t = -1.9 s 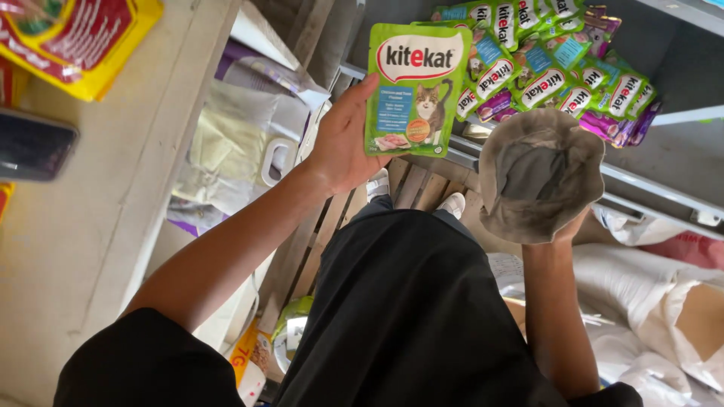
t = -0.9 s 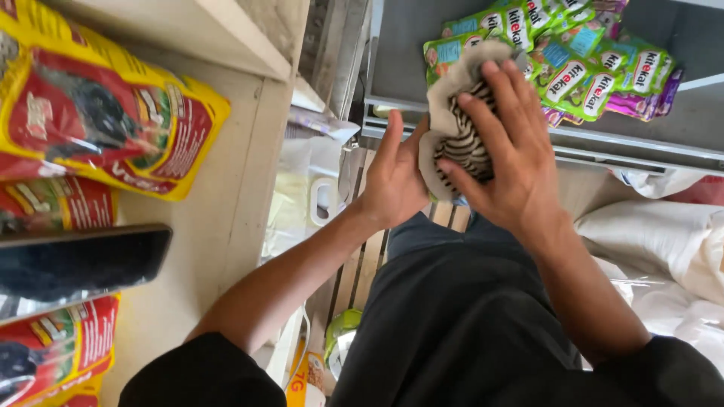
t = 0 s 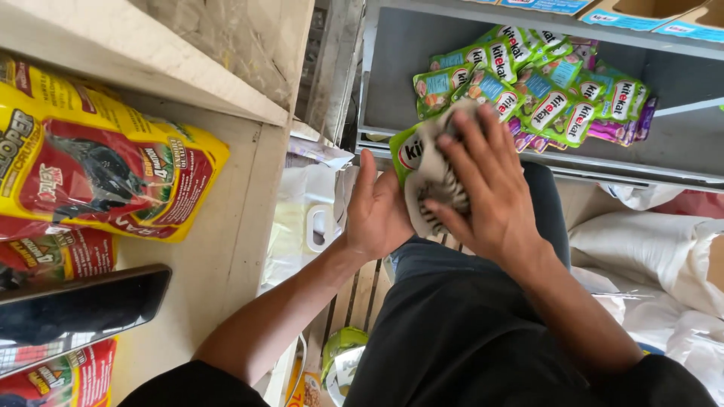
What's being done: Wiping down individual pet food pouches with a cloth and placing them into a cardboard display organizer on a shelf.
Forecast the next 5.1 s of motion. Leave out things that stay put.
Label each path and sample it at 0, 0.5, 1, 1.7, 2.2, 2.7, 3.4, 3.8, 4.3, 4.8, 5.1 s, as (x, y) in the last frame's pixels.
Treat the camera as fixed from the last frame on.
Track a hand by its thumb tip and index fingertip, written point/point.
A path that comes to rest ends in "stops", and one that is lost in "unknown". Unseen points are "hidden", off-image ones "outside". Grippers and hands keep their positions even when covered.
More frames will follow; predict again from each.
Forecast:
green Kitekat cat food pouch: (436, 172) (438, 158) (432, 159) (428, 153) (433, 162) (424, 160) (435, 163) (428, 154) (421, 153) (433, 158) (433, 161)
grey cloth with striped side: (447, 172) (430, 181) (426, 173) (422, 176) (431, 177) (431, 164) (427, 175) (426, 172) (419, 186) (430, 175) (434, 174)
left hand: (361, 153)/(436, 139) (356, 156)/(426, 143) (352, 162)/(417, 143) (351, 151)/(419, 139) (353, 162)/(421, 149) (339, 161)/(418, 136) (351, 164)/(423, 151) (341, 155)/(417, 139) (337, 155)/(416, 143) (351, 159)/(425, 143) (354, 164)/(425, 140)
right hand: (422, 218)/(430, 156) (411, 220)/(407, 163) (407, 202)/(412, 143) (401, 221)/(397, 158) (408, 206)/(408, 147) (414, 211)/(412, 153) (408, 205)/(408, 145) (408, 223)/(400, 164) (407, 231)/(398, 171) (420, 205)/(423, 147) (423, 199)/(429, 138)

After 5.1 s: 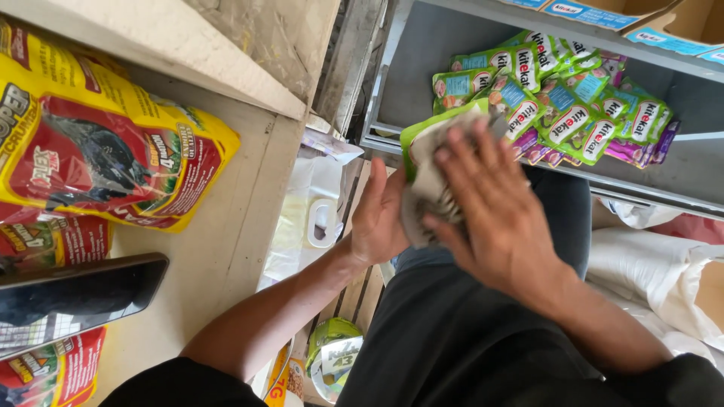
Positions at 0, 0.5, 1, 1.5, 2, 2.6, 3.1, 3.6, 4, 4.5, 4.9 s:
green Kitekat cat food pouch: (450, 164) (453, 166) (446, 142) (443, 148) (443, 147) (438, 144) (419, 141) (412, 131) (403, 128) (401, 124) (386, 119)
grey cloth with striped side: (452, 179) (453, 165) (450, 183) (442, 192) (453, 166) (449, 167) (451, 186) (435, 214) (448, 186) (441, 192) (464, 205)
left hand: (368, 159)/(444, 141) (372, 156)/(446, 145) (364, 143)/(437, 133) (388, 142)/(445, 136) (389, 140)/(444, 128) (391, 139)/(444, 133) (372, 133)/(431, 120) (362, 129)/(422, 110) (355, 127)/(415, 100) (353, 125)/(416, 101) (339, 117)/(399, 82)
right hand: (437, 203)/(453, 141) (425, 212)/(433, 150) (431, 235)/(426, 181) (432, 226)/(429, 173) (435, 210)/(436, 158) (432, 215)/(434, 161) (434, 245)/(422, 199) (421, 246)/(426, 196) (423, 235)/(431, 184) (427, 229)/(432, 172) (461, 205)/(474, 154)

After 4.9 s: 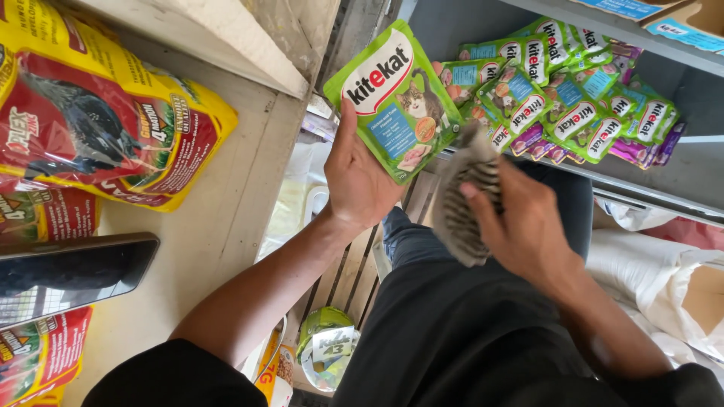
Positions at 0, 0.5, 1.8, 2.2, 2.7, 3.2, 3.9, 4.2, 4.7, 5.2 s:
green Kitekat cat food pouch: (394, 104) (412, 114) (459, 152) (456, 154) (446, 151) (465, 122) (465, 157) (461, 158) (462, 157) (456, 155)
grey cloth with striped side: (468, 198) (457, 167) (444, 170) (454, 152) (434, 176) (501, 167) (457, 185) (452, 174) (463, 159) (462, 156)
left hand: (345, 99)/(409, 65) (365, 107)/(431, 88) (373, 133)/(451, 136) (375, 133)/(460, 127) (358, 133)/(443, 130) (421, 136)/(402, 88) (394, 129)/(465, 131) (378, 130)/(458, 130) (385, 138)/(464, 132) (370, 141)/(452, 137)
right hand: (465, 197)/(481, 145) (440, 207)/(448, 156) (418, 206)/(423, 146) (432, 188)/(439, 126) (410, 208)/(426, 139) (471, 171)/(480, 153) (439, 228)/(466, 174) (424, 210)/(433, 150) (435, 203)/(451, 137) (425, 197)/(441, 137)

